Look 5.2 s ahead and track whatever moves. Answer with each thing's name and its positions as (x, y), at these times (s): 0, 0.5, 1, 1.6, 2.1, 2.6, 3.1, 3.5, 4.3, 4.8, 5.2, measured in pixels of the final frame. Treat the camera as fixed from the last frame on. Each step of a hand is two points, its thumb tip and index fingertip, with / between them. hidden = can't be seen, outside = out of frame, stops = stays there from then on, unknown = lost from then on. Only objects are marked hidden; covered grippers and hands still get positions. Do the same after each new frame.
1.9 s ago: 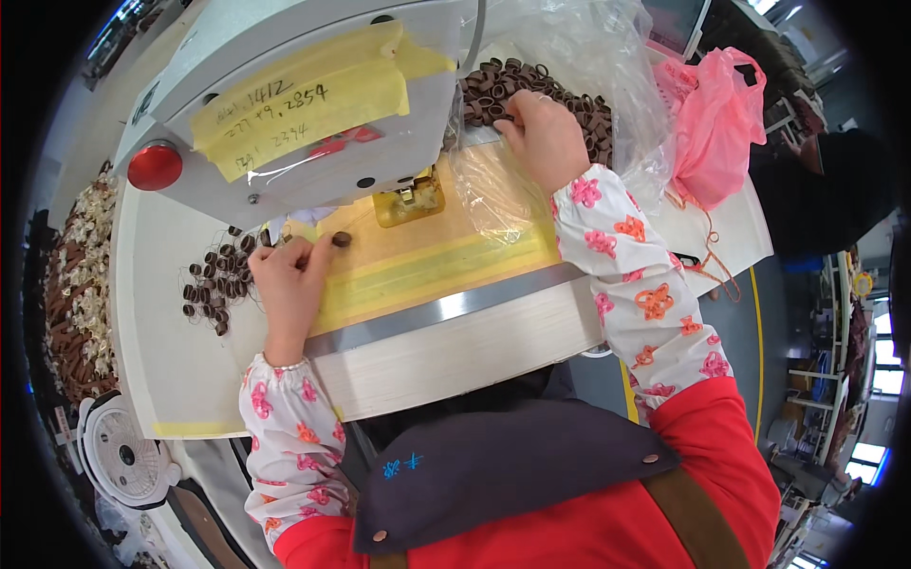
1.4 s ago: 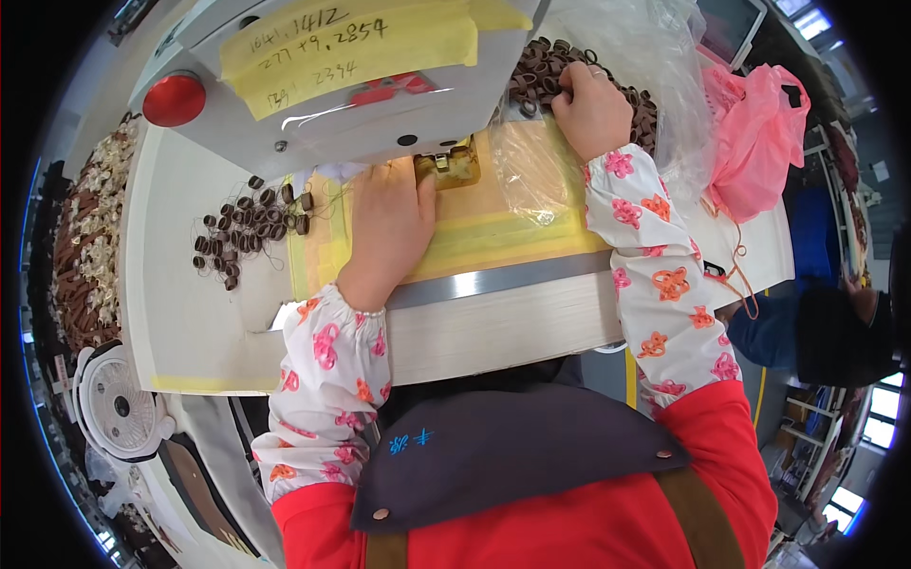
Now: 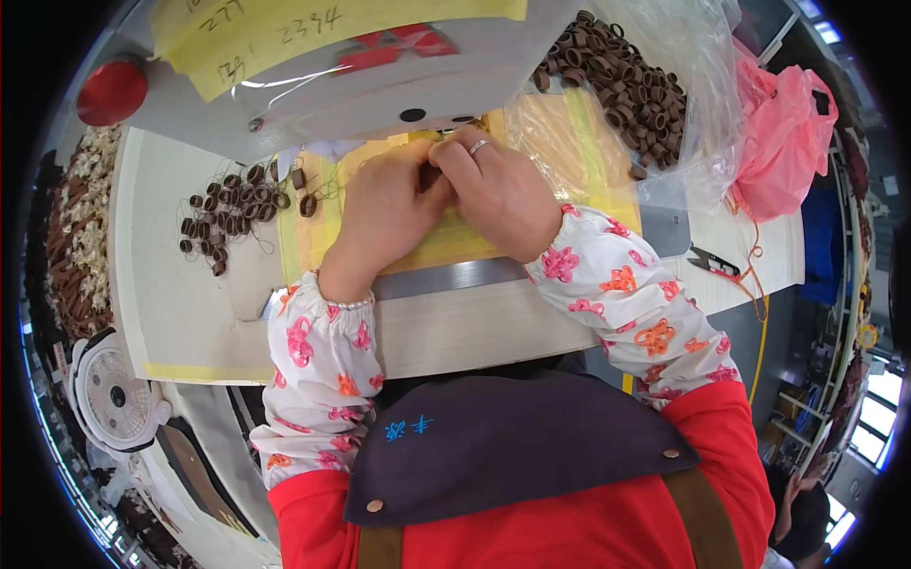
small brown leather loop: (430, 174) (462, 158) (451, 144) (451, 135) (450, 135) (451, 136) (450, 133) (447, 131) (463, 244) (444, 169) (453, 143)
left hand: (455, 177)/(436, 173) (447, 168)/(437, 158) (441, 153)/(433, 144) (439, 141)/(428, 139) (437, 138)/(423, 135) (436, 137)/(427, 135) (433, 136)/(423, 136) (436, 134)/(421, 136) (456, 179)/(463, 169) (437, 179)/(439, 160) (441, 146)/(416, 168)
right hand: (457, 183)/(448, 162) (462, 168)/(462, 141) (459, 149)/(464, 131) (467, 134)/(475, 126) (465, 133)/(472, 124) (467, 132)/(476, 127) (465, 129)/(474, 122) (465, 130)/(472, 122) (458, 252)/(464, 235) (451, 170)/(463, 164) (467, 140)/(474, 134)

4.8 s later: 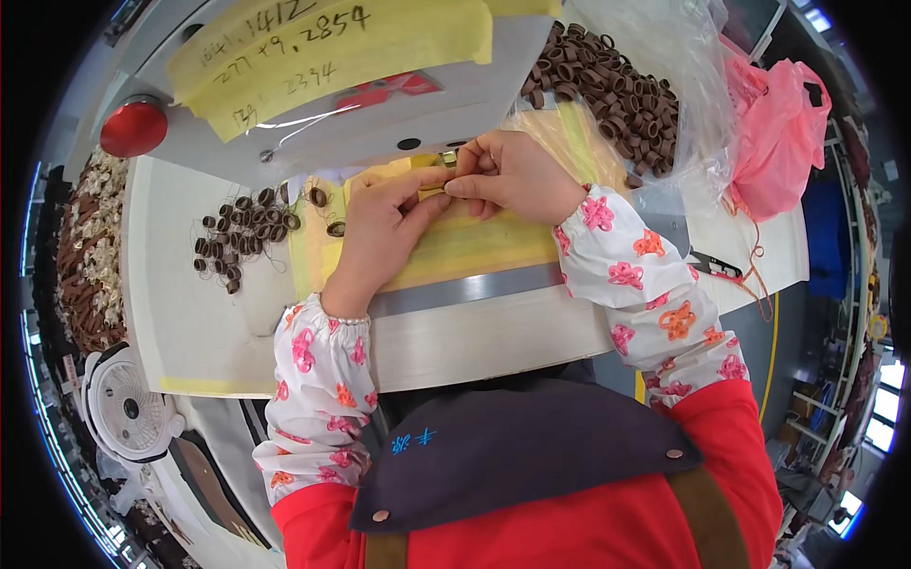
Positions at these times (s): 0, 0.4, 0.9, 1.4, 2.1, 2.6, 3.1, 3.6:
small brown leather loop: (447, 188) (455, 162) (454, 160) (452, 158) (450, 154) (416, 189) (326, 211) (326, 211)
small brown leather loop: hidden hidden hidden hidden hidden hidden (499, 134) (469, 173)
left hand: (441, 198)/(443, 180) (444, 166)/(421, 187) (441, 160)/(417, 192) (448, 158)/(420, 183) (439, 158)/(427, 163) (394, 210)/(379, 224) (416, 181)/(405, 153) (443, 186)/(432, 167)
right hand: (454, 189)/(465, 182) (468, 159)/(475, 153) (470, 156)/(477, 152) (468, 156)/(478, 149) (466, 152)/(476, 145) (524, 104)/(532, 91) (501, 142)/(483, 124) (472, 176)/(462, 156)

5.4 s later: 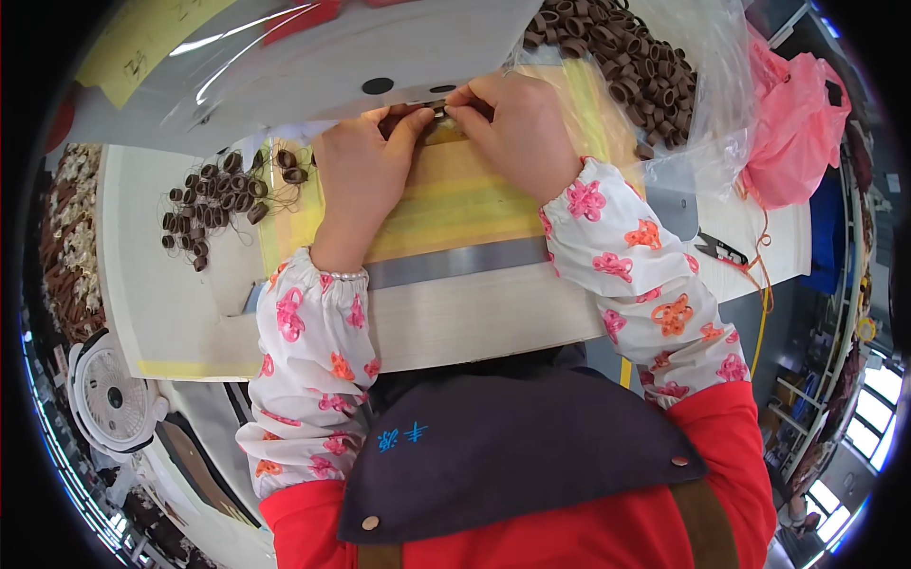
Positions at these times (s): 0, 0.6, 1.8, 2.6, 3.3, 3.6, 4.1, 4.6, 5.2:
small brown leather loop: (438, 110) (442, 107) (434, 136) (433, 134) (439, 112) (437, 111) (439, 109) (427, 109) (422, 127)
left hand: (430, 112)/(413, 112) (426, 109)/(415, 111) (413, 169)/(430, 154) (424, 147)/(423, 140) (426, 117)/(410, 130) (426, 113)/(409, 123) (430, 112)/(412, 119) (413, 113)/(400, 122) (428, 158)/(403, 171)
right hand: (458, 108)/(463, 100) (456, 106)/(463, 97) (443, 128)/(458, 111) (448, 141)/(452, 138) (456, 109)/(464, 101) (455, 108)/(462, 101) (454, 106)/(465, 101) (444, 106)/(457, 98) (463, 93)/(473, 84)

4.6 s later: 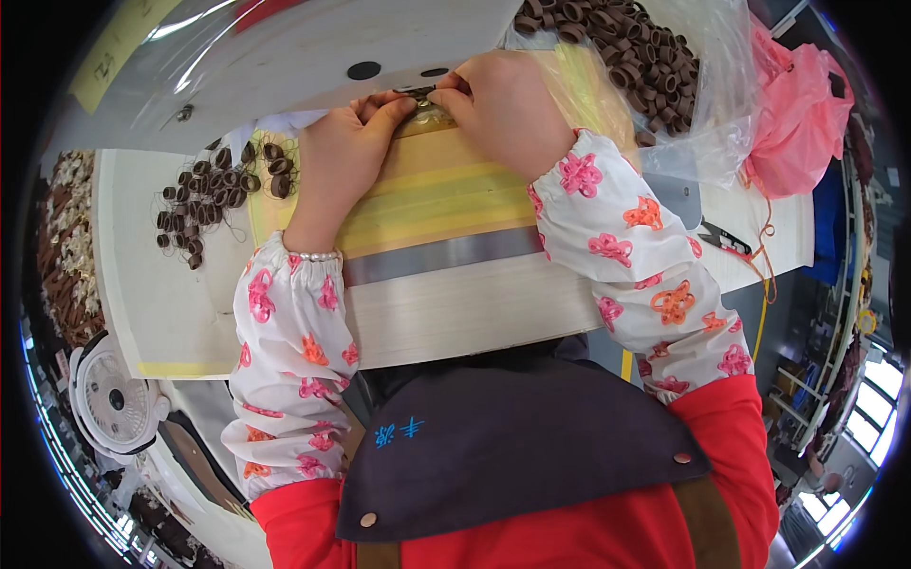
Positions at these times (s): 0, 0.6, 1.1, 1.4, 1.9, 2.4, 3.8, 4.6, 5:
small brown leather loop: (421, 97) (418, 116) (332, 136) (284, 152) stops
small brown leather loop: hidden hidden hidden (523, 53) (459, 113) (434, 136) (432, 97) (425, 97) (433, 89)
left hand: (406, 101)/(393, 111) (423, 147)/(398, 161) (346, 155)/(343, 123) (409, 121)/(389, 90) (407, 127)/(410, 113) (440, 151)/(432, 124) (419, 98)/(404, 101) (413, 104)/(393, 106) (422, 101)/(397, 103)
right hand: (438, 93)/(451, 84) (457, 79)/(468, 70) (534, 29)/(525, 9) (526, 65)/(515, 40) (459, 113)/(441, 110) (453, 144)/(453, 121) (447, 93)/(455, 86) (445, 94)/(458, 84) (451, 91)/(464, 86)

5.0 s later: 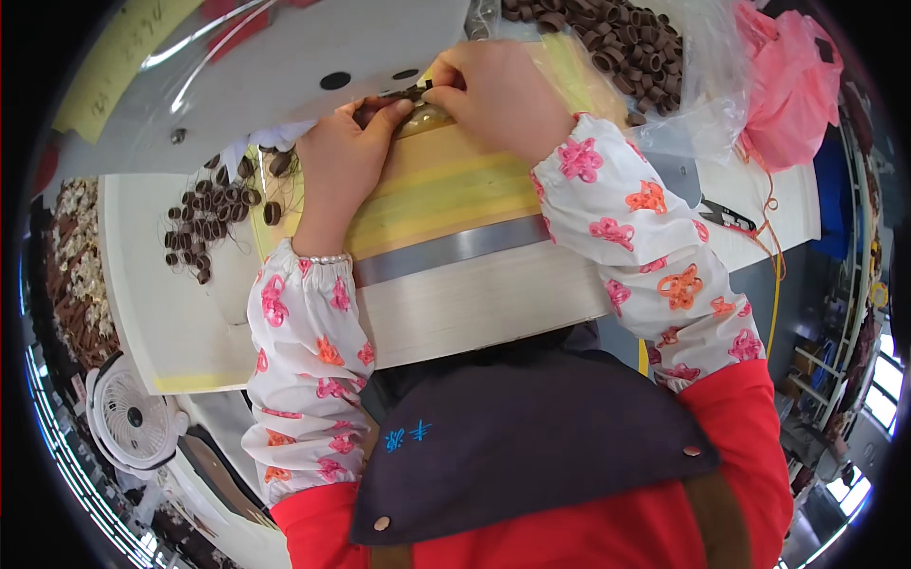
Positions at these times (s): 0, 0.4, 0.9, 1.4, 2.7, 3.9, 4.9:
small brown leather loop: (416, 94) (413, 101) (431, 227) (414, 127) (418, 103) (324, 169) (303, 152)
left hand: (407, 107)/(383, 112) (388, 129)/(387, 129) (427, 142)/(436, 140) (407, 140)/(405, 123) (411, 109)/(390, 128) (304, 182)/(295, 197) (410, 124)/(398, 119)
right hand: (433, 94)/(445, 88) (426, 116)/(442, 99) (427, 239)/(426, 222) (422, 129)/(430, 125) (435, 96)/(445, 89) (528, 12)/(537, 4) (472, 88)/(452, 79)

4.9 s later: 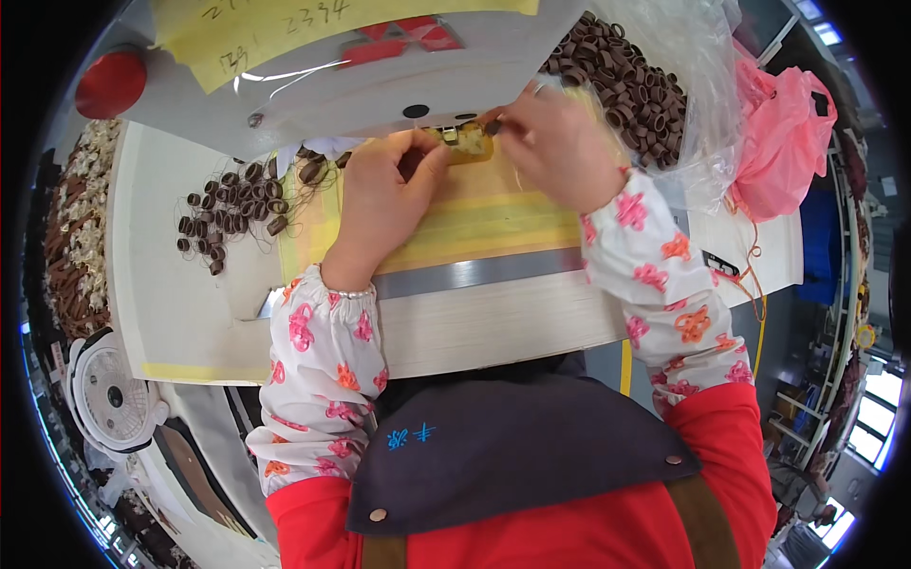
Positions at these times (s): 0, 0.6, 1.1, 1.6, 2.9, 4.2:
small brown leather loop: (492, 127) (453, 163) (456, 167) (424, 169) (454, 135) (449, 131)
left hand: (446, 153)/(434, 146) (439, 168)/(442, 159) (437, 164)/(435, 158) (457, 172)/(440, 169) (444, 138)/(428, 135) (435, 136)/(419, 138)
right hand: (507, 130)/(491, 118) (467, 164)/(468, 150) (467, 175)/(462, 149) (455, 182)/(443, 158) (468, 132)/(473, 124) (466, 132)/(478, 130)

